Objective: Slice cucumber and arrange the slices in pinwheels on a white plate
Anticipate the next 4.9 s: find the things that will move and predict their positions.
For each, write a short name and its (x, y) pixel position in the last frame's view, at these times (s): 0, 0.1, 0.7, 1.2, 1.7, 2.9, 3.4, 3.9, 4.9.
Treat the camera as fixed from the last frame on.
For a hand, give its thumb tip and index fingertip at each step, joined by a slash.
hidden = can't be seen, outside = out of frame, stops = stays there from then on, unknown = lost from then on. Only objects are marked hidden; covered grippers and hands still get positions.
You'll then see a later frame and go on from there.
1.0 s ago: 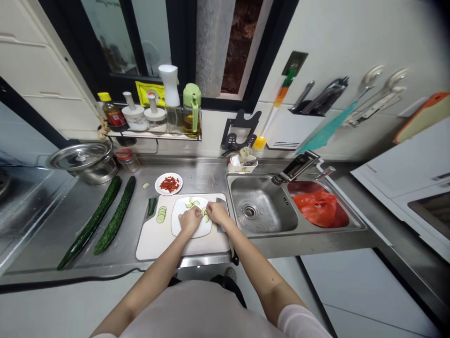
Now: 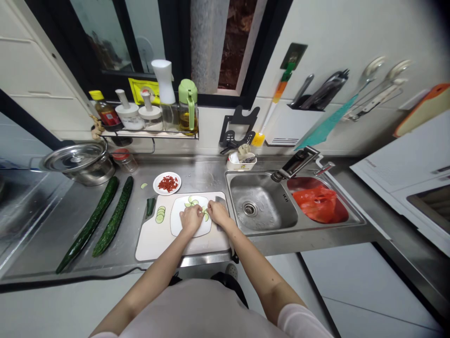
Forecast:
thin cucumber slice: hidden hidden hidden hidden hidden hidden hidden (160, 218) (171, 215)
left hand: (200, 213)/(201, 211) (201, 212)/(202, 211) (202, 212)/(203, 214) (202, 212)/(203, 214) (202, 212)/(203, 214) (202, 212)/(203, 213) (184, 215)/(185, 214) (158, 219)/(155, 217) (170, 212)/(167, 211)
right hand: (209, 208)/(209, 207) (211, 207)/(211, 206) (212, 211)/(211, 210) (210, 213)/(211, 209) (208, 206)/(211, 202) (210, 211)/(212, 207) (217, 214)/(216, 213) (220, 216)/(218, 216) (203, 214)/(202, 212)

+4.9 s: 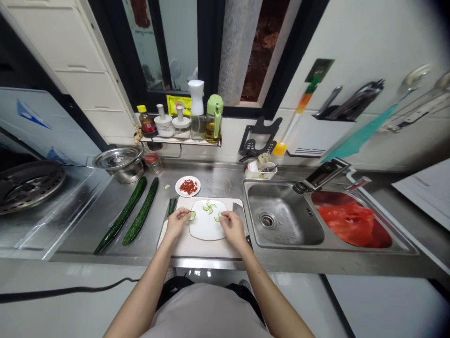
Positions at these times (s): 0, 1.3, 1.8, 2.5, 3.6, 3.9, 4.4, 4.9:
thin cucumber slice: (192, 216) (207, 209) (207, 210) (207, 221) (205, 228) stops
left hand: (192, 213)/(188, 211) (209, 211)/(204, 203) (210, 213)/(205, 203) (209, 221)/(206, 215) (202, 229)/(205, 225) stops
right hand: (222, 218)/(221, 216) (211, 214)/(210, 216) (212, 214)/(212, 218) (210, 223)/(210, 226) (209, 232)/(209, 233) stops

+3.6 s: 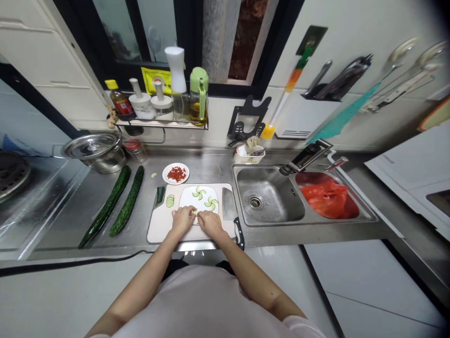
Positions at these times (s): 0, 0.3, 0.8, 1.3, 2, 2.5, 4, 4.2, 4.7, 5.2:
thin cucumber slice: hidden hidden hidden hidden hidden (170, 204) (171, 201) (178, 198) (191, 200) (192, 196)
left hand: (193, 214)/(195, 211) (193, 214)/(196, 211) (193, 214)/(196, 211) (194, 215)/(196, 211) (193, 214)/(197, 211) (192, 210)/(192, 207) (175, 198)/(171, 198) (180, 198)/(176, 196) (192, 201)/(189, 197) (192, 192)/(194, 191)
right hand: (200, 216)/(200, 218) (200, 218)/(200, 220) (200, 218)/(199, 220) (200, 218)/(198, 219) (201, 218)/(199, 219) (203, 213)/(201, 212) (216, 211)/(212, 209) (212, 207)/(208, 204) (192, 197)/(192, 200) (194, 195)/(194, 198)

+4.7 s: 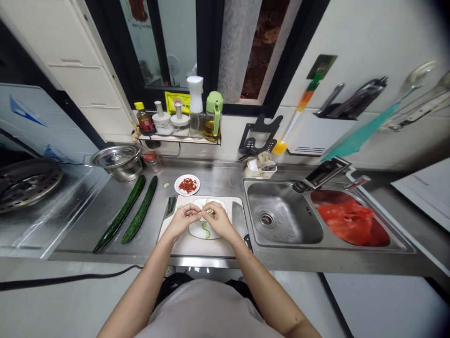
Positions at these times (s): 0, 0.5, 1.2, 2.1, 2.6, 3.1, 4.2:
thin cucumber slice: (202, 213) (203, 209) (203, 209) (205, 224) (205, 228) stops
left hand: (202, 214)/(199, 211) (203, 206)/(204, 205) (205, 212)/(200, 198) (203, 221)/(201, 220) (201, 228)/(201, 229) (200, 229)/(201, 229) (203, 226)/(201, 228)
right hand: (203, 211)/(202, 214) (205, 209)/(205, 212) (208, 212)/(207, 216) (210, 220)/(208, 221) (211, 225)/(208, 227) (210, 225)/(209, 227) (214, 226)/(214, 227)

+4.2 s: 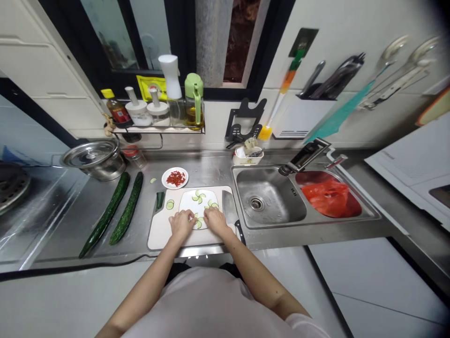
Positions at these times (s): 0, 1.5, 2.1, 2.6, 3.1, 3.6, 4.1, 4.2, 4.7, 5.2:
thin cucumber slice: (169, 206) (169, 206) (167, 206) (176, 204) (189, 202) (191, 201) (191, 199) (189, 199) (186, 205) (187, 206)
left hand: (194, 217)/(193, 219) (169, 206)/(166, 205) (169, 207)/(167, 205) unknown
right hand: (206, 216)/(205, 217) (229, 211)/(228, 209) (222, 211)/(222, 211) (222, 212)/(222, 211) (201, 202)/(199, 201) (197, 198)/(196, 201) (194, 200)/(193, 202) (194, 201)/(193, 203) (192, 206)/(190, 209) (192, 206)/(190, 209)

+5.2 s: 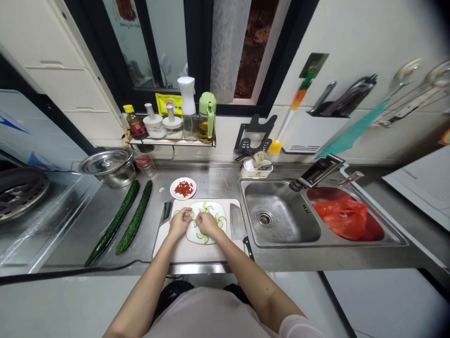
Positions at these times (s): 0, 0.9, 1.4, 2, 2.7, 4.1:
left hand: (191, 217)/(191, 210) (191, 216)/(193, 210) (188, 216)/(191, 211) (191, 217)/(193, 213) (190, 217)/(192, 213) (176, 214)/(175, 211)
right hand: (198, 219)/(197, 222) (198, 219)/(197, 219) (199, 223)/(197, 221) (197, 224)/(197, 222) (195, 224)/(196, 222) (215, 217)/(214, 214)

